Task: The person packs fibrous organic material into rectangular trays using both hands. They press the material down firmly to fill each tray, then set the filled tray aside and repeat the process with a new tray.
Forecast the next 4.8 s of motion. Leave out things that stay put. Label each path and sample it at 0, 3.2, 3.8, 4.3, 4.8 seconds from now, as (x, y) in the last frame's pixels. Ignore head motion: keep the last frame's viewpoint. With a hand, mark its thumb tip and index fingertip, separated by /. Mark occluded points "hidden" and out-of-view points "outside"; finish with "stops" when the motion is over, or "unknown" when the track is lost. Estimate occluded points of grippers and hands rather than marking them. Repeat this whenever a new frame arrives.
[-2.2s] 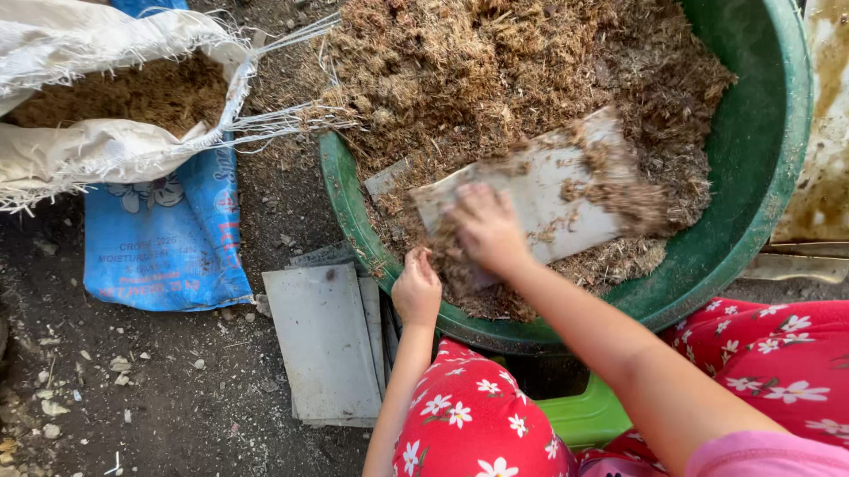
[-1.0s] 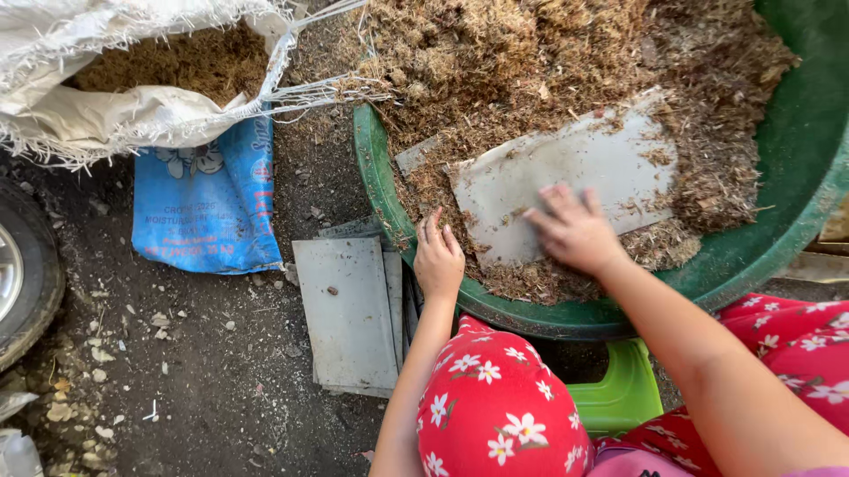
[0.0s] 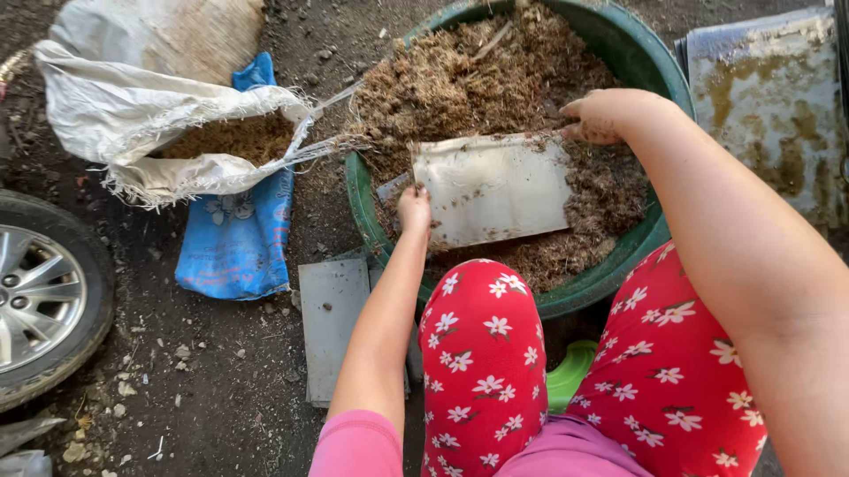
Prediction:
gray rectangular metal tray: (491, 189) (342, 328) stops
gray rectangular metal tray: (393, 189) (393, 189) (444, 203) (437, 193) (474, 148)
left hand: (425, 180)/(423, 177) (312, 336)/(287, 336) (430, 220)/(408, 226) (380, 200)/(388, 208) (431, 131)/(415, 138)

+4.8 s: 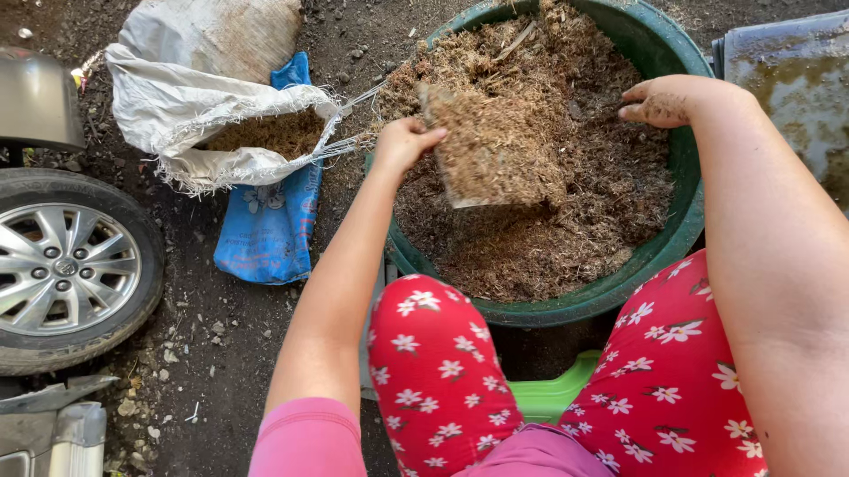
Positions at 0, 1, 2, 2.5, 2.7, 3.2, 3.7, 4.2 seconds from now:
gray rectangular metal tray: (488, 150) (430, 118) (416, 139) (471, 191) (488, 205) (502, 220) (506, 218) (499, 226)
clump of brown fibre: hidden hidden (534, 226) (576, 190) (504, 200) (544, 175) (477, 216) (590, 118)
left hand: (446, 132)/(432, 139) (385, 88)/(373, 93) (356, 108)/(356, 120) (394, 182)/(395, 181) (418, 214)/(414, 214) (431, 237)/(428, 239) (438, 238)/(433, 238) (434, 249)/(430, 247)
right hand: (617, 117)/(621, 94) (612, 132)/(610, 106) (522, 279)/(515, 242) (555, 206)/(571, 184) (485, 221)/(493, 202) (527, 191)/(526, 172) (469, 211)/(477, 181) (550, 148)/(562, 136)

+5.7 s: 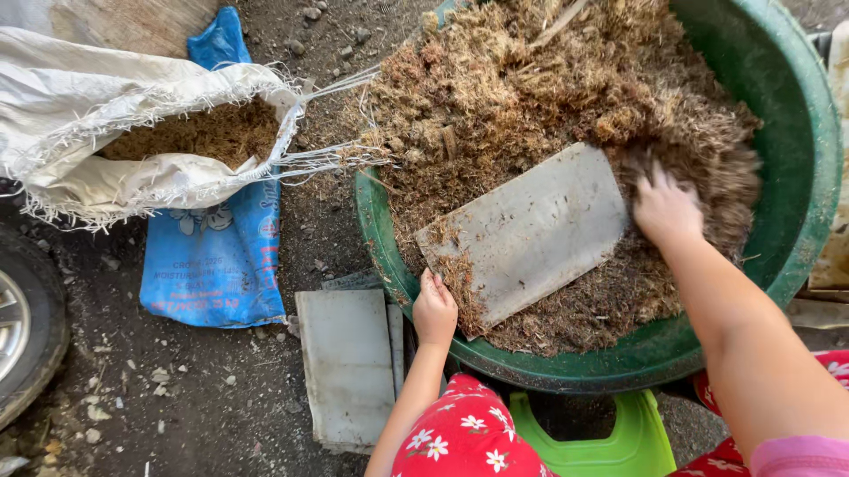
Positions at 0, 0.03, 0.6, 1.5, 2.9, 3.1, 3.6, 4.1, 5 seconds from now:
gray rectangular metal tray: (524, 238) (524, 238) (526, 233) (522, 234) (524, 236) (528, 232) (522, 226) (519, 220) (468, 183)
clump of brown fibre: (683, 172) (699, 185) (698, 236) (465, 251) (638, 195) hidden hidden hidden (625, 225)
small wooden stick: hidden hidden hidden hidden hidden hidden hidden (619, 239) (594, 254)
left hand: (439, 279)/(429, 270) (440, 278)/(430, 269) (446, 267)/(436, 260) (441, 279)/(429, 269) (443, 280)/(432, 273) (444, 277)/(434, 269) (444, 259)/(422, 244) (610, 200)/(622, 192) (375, 151)/(356, 140)
right hand: (635, 190)/(632, 157) (644, 196)/(640, 159) (636, 225)/(649, 204) (456, 264)/(453, 232) (615, 209)/(634, 178) (563, 241)/(584, 211) (632, 227)/(651, 183) (641, 213)/(680, 178) (602, 242)/(625, 204)

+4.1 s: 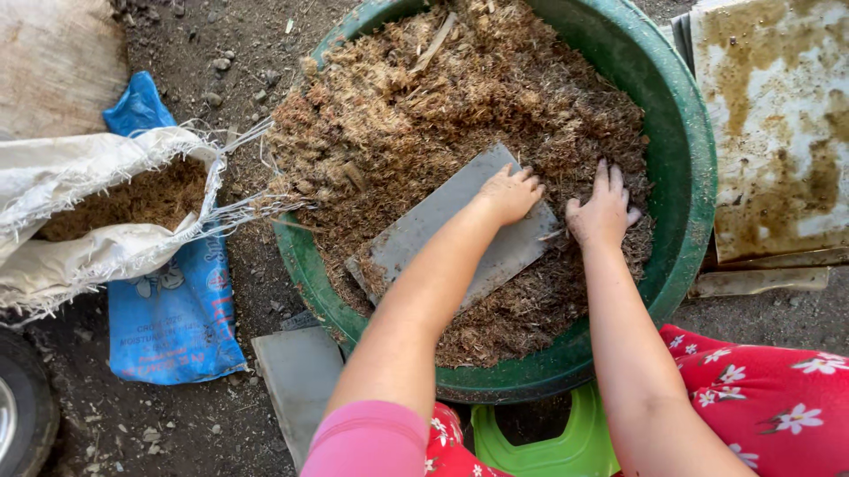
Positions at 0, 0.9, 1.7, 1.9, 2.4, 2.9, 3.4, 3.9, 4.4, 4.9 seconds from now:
gray rectangular metal tray: (454, 232) (362, 221) (435, 262) (434, 267) (431, 271) (436, 260) (436, 259) (438, 253) stops
clump of brown fibre: hidden (558, 218) (419, 217) (496, 169) (454, 178) (451, 260) (551, 230) (541, 213) (525, 230) (509, 246)
small wooden stick: (550, 235) (530, 253) (407, 272) (465, 211) (427, 225) (424, 303) (497, 267) (505, 247) hidden hidden
left hand: (534, 199)/(546, 188) (252, 214)/(237, 204) (364, 306)/(347, 301) (370, 306)/(352, 302) (369, 306)/(351, 302) (368, 303)/(352, 300) (365, 301)/(349, 297) (371, 292)/(355, 287) (373, 287)/(358, 281) (370, 295)/(360, 287)
right hand: (573, 204)/(603, 163) (539, 239)/(555, 198) (422, 241)/(413, 211) (477, 183)/(478, 159) (448, 193)/(443, 188) (445, 257)/(450, 254) (513, 234)/(509, 218) (530, 249)/(527, 236) (488, 82)/(500, 45) (471, 256)/(471, 235)

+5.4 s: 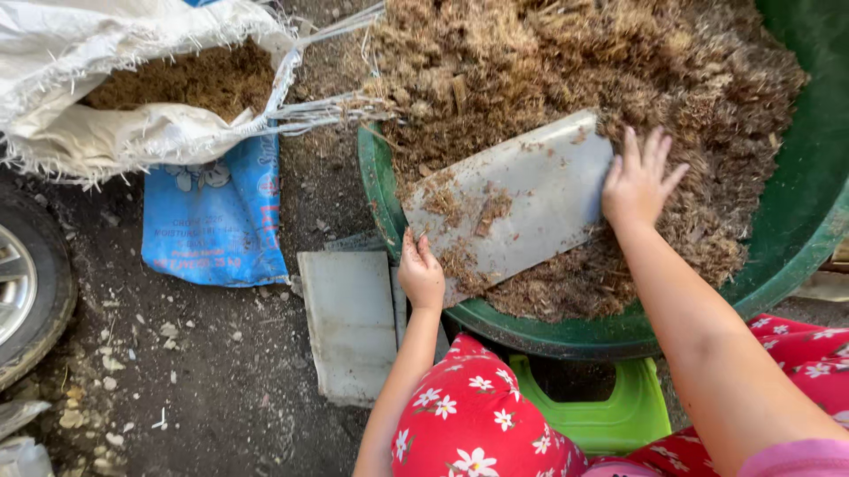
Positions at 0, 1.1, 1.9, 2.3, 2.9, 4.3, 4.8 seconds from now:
gray rectangular metal tray: (509, 207) (541, 147) (498, 178) (497, 199) (508, 210) (511, 203) (518, 200)
clump of brown fibre: (643, 146) hidden (650, 147) (599, 155) (635, 132) (460, 186) (630, 158)
left hand: (423, 239)/(410, 230) (442, 151)/(424, 133) (408, 241)/(417, 217) (431, 256)/(417, 231) (454, 258)/(436, 247) (445, 256)/(431, 250) (449, 251)/(437, 244)
right hand: (608, 163)/(617, 135) (644, 154)/(691, 96) (638, 182)/(662, 143) (578, 194)/(590, 150) (583, 165)/(588, 140) (475, 194)/(461, 164) (620, 168)/(635, 140)

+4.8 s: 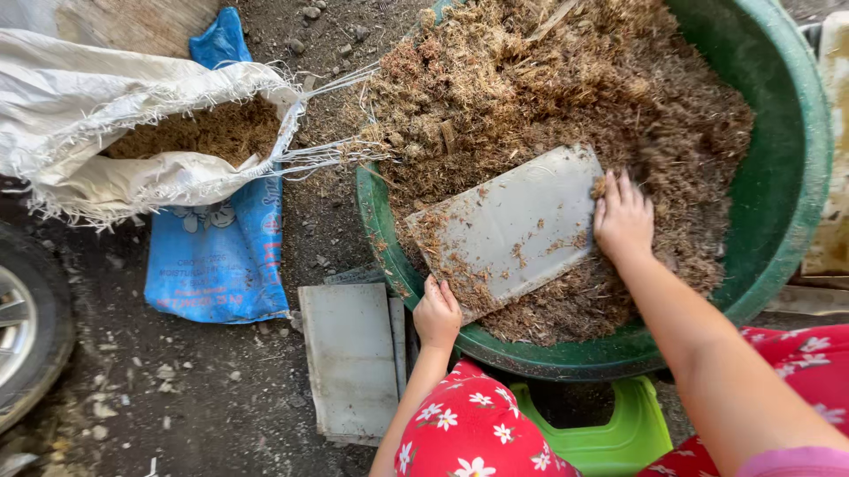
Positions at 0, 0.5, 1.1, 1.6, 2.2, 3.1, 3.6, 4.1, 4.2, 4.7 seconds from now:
gray rectangular metal tray: (508, 231) (514, 226) (517, 223) (520, 224) (530, 221) (530, 219) (531, 218) (532, 216) (525, 219) (524, 225)
clump of brown fibre: (610, 189) (618, 199) (627, 212) (540, 225) (450, 225) (484, 214) (445, 250) (434, 246) (438, 248) (457, 257)
left hand: (445, 282)/(433, 275) (448, 278)/(436, 272) (451, 275)/(441, 266) (465, 272)/(447, 263) (463, 277)/(449, 272) (467, 273)/(452, 266) (468, 278)/(453, 270) (462, 280)/(451, 278) (462, 281)/(449, 277) (452, 284)/(445, 276)
right hand: (601, 199)/(613, 172) (510, 263)/(511, 233) (637, 210)/(660, 191) (560, 203)/(571, 177) (450, 222)/(448, 187) (525, 69)/(534, 58) (450, 252)/(435, 223) (441, 233)/(419, 216) (449, 214)/(433, 193) (455, 281)/(448, 249)

